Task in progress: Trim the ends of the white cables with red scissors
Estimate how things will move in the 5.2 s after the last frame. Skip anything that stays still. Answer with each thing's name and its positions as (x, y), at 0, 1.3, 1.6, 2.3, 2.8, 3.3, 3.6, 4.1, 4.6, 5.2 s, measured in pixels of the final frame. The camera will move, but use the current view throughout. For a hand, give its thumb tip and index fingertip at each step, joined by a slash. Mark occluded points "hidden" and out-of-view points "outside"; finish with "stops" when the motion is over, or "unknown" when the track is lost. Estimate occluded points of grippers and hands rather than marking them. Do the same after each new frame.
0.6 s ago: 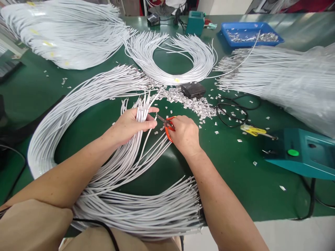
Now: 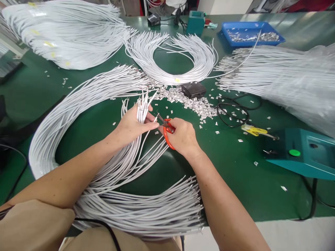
red-handled scissors: (167, 126) (181, 120) (179, 121) (175, 123) (168, 125) (168, 125) (172, 122) (169, 124) stops
handful of white cables: (141, 118) (146, 122) (146, 123) (144, 120) stops
left hand: (159, 125)/(152, 111) (163, 128)/(156, 121) (164, 129)/(155, 121) (160, 124)/(159, 113) (160, 124)/(156, 116) (160, 123)/(157, 113) stops
right hand: (160, 126)/(172, 134) (163, 122)/(163, 123) (162, 120)/(167, 125) (167, 121)/(172, 127) (172, 123)/(174, 129) (170, 123)/(172, 130) (166, 120)/(174, 129) (171, 122)/(173, 129) (174, 123)/(177, 132) (169, 124)/(175, 133)

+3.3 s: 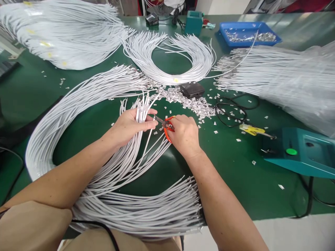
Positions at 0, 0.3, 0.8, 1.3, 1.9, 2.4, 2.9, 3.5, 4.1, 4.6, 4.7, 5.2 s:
red-handled scissors: (166, 125) (170, 122) (167, 124) (168, 125) (168, 125) (166, 125) (180, 121) (173, 125) (180, 119) (167, 127) (166, 128) (169, 127)
left hand: (158, 123)/(156, 114) (158, 123)/(155, 114) (159, 124)/(156, 113) (158, 124)/(155, 113) (158, 124)/(155, 113) (158, 124)/(154, 113) (158, 127)/(159, 114) (160, 127)/(157, 125) (162, 129)/(155, 124) (159, 124)/(151, 119) stops
right hand: (169, 123)/(171, 130) (164, 121)/(172, 129) (170, 122)/(172, 129) (173, 123)/(175, 132) (167, 124)/(174, 133) (168, 126)/(174, 134) (166, 116)/(166, 117) (157, 123)/(159, 125) (166, 113)/(168, 124) (159, 128)/(169, 134) (160, 128)/(169, 135) (163, 126)/(169, 132)

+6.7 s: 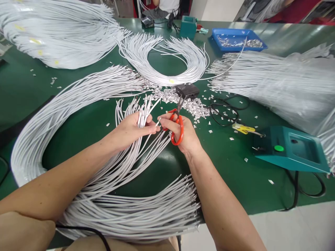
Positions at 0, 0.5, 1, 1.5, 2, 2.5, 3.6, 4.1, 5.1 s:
red-handled scissors: (177, 117) (173, 121) (173, 118) (175, 118) (166, 125) (162, 128) (175, 120) (175, 119) (170, 126)
right hand: (159, 120)/(159, 119) (158, 118)/(160, 126) (158, 116)/(163, 126) (159, 115)/(159, 122) (158, 126)/(166, 131) (158, 128)/(165, 136) (157, 122)/(161, 127) (159, 119)/(160, 121) (159, 126)/(162, 129)

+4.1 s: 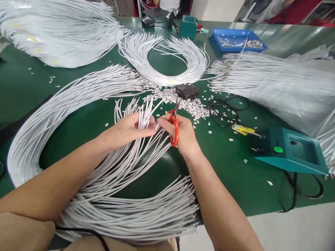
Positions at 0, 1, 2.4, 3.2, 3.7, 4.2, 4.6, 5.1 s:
red-handled scissors: (174, 120) (170, 126) (179, 118) (182, 116) (184, 116) (172, 122) stops
left hand: (157, 130)/(153, 125) (155, 124)/(147, 120) (158, 126)/(148, 126) (157, 125)/(146, 121) (154, 127)/(155, 121) (156, 127)/(152, 123) (156, 132)/(151, 128) (156, 129)/(148, 125)
right hand: (158, 119)/(159, 122) (158, 126)/(161, 129) (162, 120)/(158, 117) (166, 111)/(166, 124) (167, 113)/(166, 115) (155, 123)/(155, 126) (155, 124)/(157, 129) (154, 122)/(155, 126)

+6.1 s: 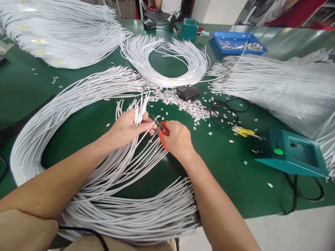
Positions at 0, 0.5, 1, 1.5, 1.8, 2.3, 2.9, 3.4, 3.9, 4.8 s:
red-handled scissors: (162, 130) (176, 120) (174, 121) (184, 118) (189, 116) (175, 122) (164, 129) (162, 130) (164, 130) (176, 122)
handful of white cables: (138, 121) (143, 124) (138, 122) (145, 121) (146, 124) (142, 123) (138, 120) stops
left hand: (155, 124)/(147, 121) (158, 128)/(150, 128) (158, 127)/(147, 122) (157, 124)/(156, 120) (160, 131)/(155, 128) (160, 128)/(145, 127) (155, 124)/(143, 123) (155, 127)/(143, 124) (154, 124)/(143, 123) (157, 126)/(146, 123)
right hand: (160, 129)/(166, 137) (159, 121)/(155, 124) (159, 117)/(163, 128) (168, 113)/(168, 117) (173, 110)/(171, 113) (155, 122)/(157, 127) (158, 129)/(167, 135) (159, 129)/(165, 138) (160, 128)/(167, 136) (158, 119)/(162, 130)

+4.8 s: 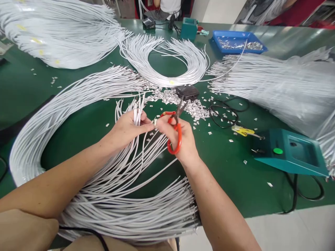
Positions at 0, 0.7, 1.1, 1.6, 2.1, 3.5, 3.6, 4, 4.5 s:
red-handled scissors: (175, 122) (176, 122) (174, 122) (173, 123) (164, 127) (181, 118) (174, 123) (184, 118) (174, 120)
handful of white cables: (137, 121) (140, 124) (143, 126) (139, 122) (140, 122) (140, 122) (142, 124) (145, 125) (142, 124)
left hand: (156, 126)/(145, 123) (156, 132)/(154, 123) (158, 133)/(154, 127) (157, 125)/(152, 121) (155, 124)/(153, 122) (158, 128)/(151, 120) (158, 130)/(154, 122) (157, 130)/(157, 122) (159, 129)/(150, 126)
right hand: (157, 119)/(161, 129) (163, 116)/(162, 120) (159, 118)/(159, 122) (157, 121)/(159, 126) (161, 128)/(166, 135) (162, 114)/(164, 123) (158, 118)/(160, 123) (171, 111)/(168, 115) (158, 116)/(161, 124)

